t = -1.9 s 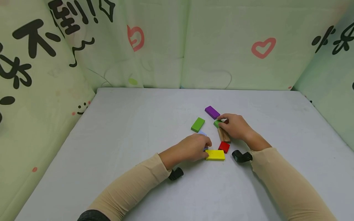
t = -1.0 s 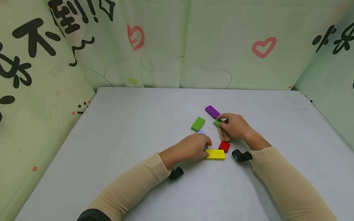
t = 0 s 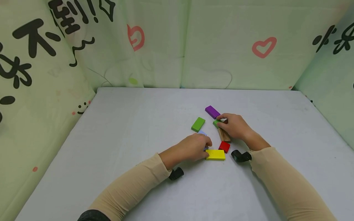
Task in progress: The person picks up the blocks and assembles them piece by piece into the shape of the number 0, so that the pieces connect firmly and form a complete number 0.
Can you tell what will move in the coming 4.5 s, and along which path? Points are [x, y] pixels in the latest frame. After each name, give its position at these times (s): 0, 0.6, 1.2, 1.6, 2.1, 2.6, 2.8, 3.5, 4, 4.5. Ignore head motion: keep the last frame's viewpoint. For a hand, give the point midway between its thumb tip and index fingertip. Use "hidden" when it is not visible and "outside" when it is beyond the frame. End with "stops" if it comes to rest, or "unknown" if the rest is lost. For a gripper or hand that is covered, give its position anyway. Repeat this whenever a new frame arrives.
left hand: [214, 150] [214, 150] [214, 150] [214, 150] [213, 150] [214, 150] [214, 150] [214, 150] [214, 150] [211, 140]
right hand: [221, 121] [221, 121] [222, 121] [224, 124] [226, 130] [227, 134] [227, 135] [228, 139] stops

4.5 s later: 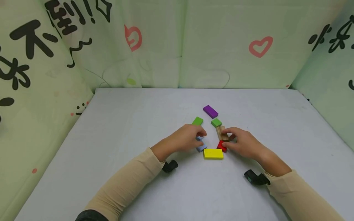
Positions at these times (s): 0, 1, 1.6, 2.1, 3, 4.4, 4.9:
light blue square block: [199, 137] [200, 135] [200, 135] [201, 134] [205, 130] [206, 125] [206, 125]
left hand: [209, 139] [205, 133] [206, 134] [207, 134] [211, 128] [204, 122] [201, 123]

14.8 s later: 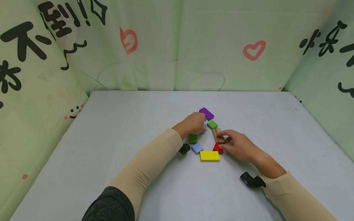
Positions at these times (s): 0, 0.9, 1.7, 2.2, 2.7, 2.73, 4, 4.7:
light blue square block: [204, 126] [203, 124] [200, 121] [198, 121] stops
left hand: [209, 125] [209, 124] [205, 121] [203, 120] stops

